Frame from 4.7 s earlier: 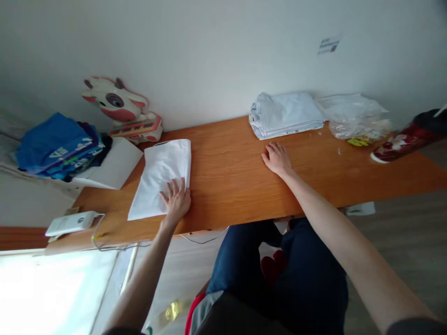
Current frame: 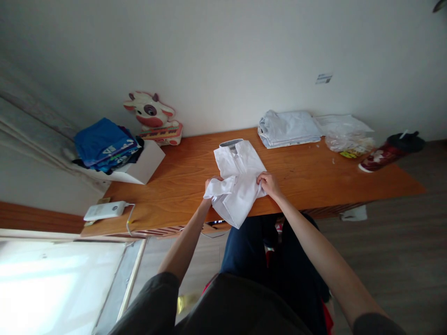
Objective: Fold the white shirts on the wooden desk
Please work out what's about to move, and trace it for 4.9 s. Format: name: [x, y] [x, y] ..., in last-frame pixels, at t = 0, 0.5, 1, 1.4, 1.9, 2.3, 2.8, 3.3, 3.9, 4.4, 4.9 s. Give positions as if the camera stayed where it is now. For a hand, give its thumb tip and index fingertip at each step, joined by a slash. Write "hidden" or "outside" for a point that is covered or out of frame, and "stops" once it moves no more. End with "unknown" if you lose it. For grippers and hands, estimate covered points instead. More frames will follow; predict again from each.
white collared button-up shirt: [239, 181] [238, 181] [237, 180] [239, 178] [240, 174] [244, 175] [243, 173] [244, 173] [247, 181] [245, 170] [245, 171]
right hand: [264, 182]/[258, 185] [264, 183]/[258, 185] [264, 182]/[259, 185] [262, 181]/[258, 186] [258, 183]/[256, 183] [252, 210]/[246, 202] [260, 177]/[257, 179] [258, 179]/[258, 178] [278, 192]/[273, 191] [267, 183]/[259, 183] [278, 190]/[272, 188]

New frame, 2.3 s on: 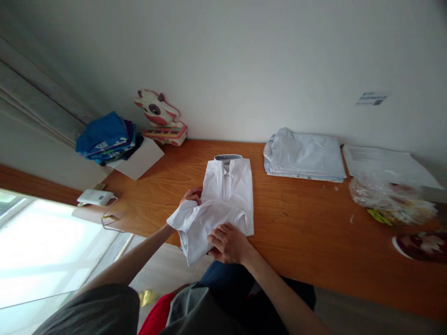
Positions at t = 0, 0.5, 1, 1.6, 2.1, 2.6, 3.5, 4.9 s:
white collared button-up shirt: [222, 203] [220, 201] [220, 202] [213, 218] [223, 199] [214, 204] [224, 190] [224, 193]
left hand: [200, 203]/[200, 203] [200, 205]/[200, 205] [203, 216]/[210, 203] [190, 219]/[190, 219] [203, 208]/[210, 204] [186, 223]/[182, 225] [206, 212]/[212, 211] [209, 212]/[209, 214]
right hand: [211, 253]/[208, 241] [233, 216]/[231, 216] [231, 217]/[234, 213] [242, 248]/[237, 243] [244, 223]/[236, 218] [244, 245]/[242, 236] [237, 222]/[237, 222] [235, 222]/[238, 223]

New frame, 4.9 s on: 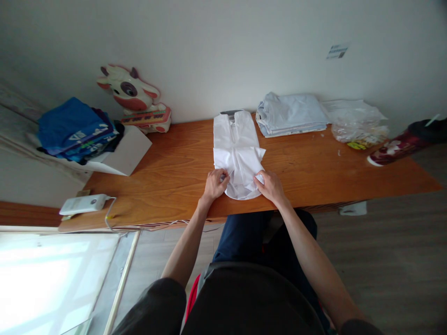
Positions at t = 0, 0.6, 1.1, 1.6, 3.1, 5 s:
white collared button-up shirt: [237, 155] [237, 155] [237, 155] [237, 155] [237, 156] [260, 182]
left hand: [228, 177]/[228, 179] [226, 174]/[226, 175] [226, 173]/[226, 175] [227, 174]/[227, 173] [221, 174]/[222, 174] [242, 193]/[247, 183]
right hand: [255, 178]/[257, 179] [254, 178]/[259, 183] [255, 177]/[256, 177] [262, 183]/[254, 180] [256, 178]/[262, 183] [296, 195]/[297, 188]

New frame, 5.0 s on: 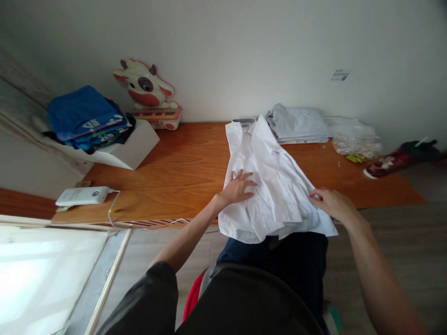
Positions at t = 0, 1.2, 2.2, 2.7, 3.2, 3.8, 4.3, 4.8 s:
white collared button-up shirt: [269, 184] [259, 175] [258, 193] [254, 190] [253, 192] [255, 187] [254, 187] [279, 186]
left hand: [252, 193]/[257, 184] [187, 157]/[174, 148] [226, 198]/[232, 190] [226, 203]/[226, 186] [189, 179]/[182, 174] [169, 169]/[161, 167] unknown
right hand: [304, 198]/[304, 192] [362, 133]/[355, 124] [295, 177]/[290, 165] [313, 161]/[312, 164] unknown

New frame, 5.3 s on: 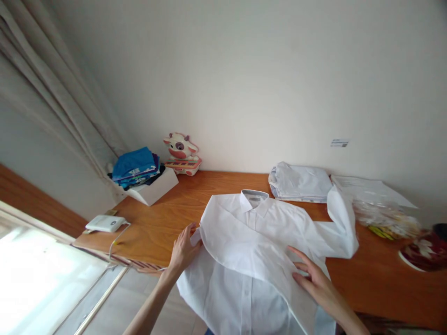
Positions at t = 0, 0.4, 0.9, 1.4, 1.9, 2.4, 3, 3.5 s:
white collared button-up shirt: [251, 259] [248, 261] [250, 252] [248, 247] [242, 247] [244, 254] [246, 257] [246, 262]
left hand: [198, 239]/[197, 224] [189, 233]/[191, 231] [188, 236]/[193, 233] [183, 236]/[192, 231] [209, 210]/[211, 202] [216, 214]/[214, 201] stops
right hand: [295, 272]/[288, 250] [299, 271]/[292, 256] [218, 203]/[219, 203] [210, 196]/[213, 198] [229, 212]/[227, 209] [293, 275]/[299, 276] [308, 286]/[317, 276] [311, 294]/[323, 278]

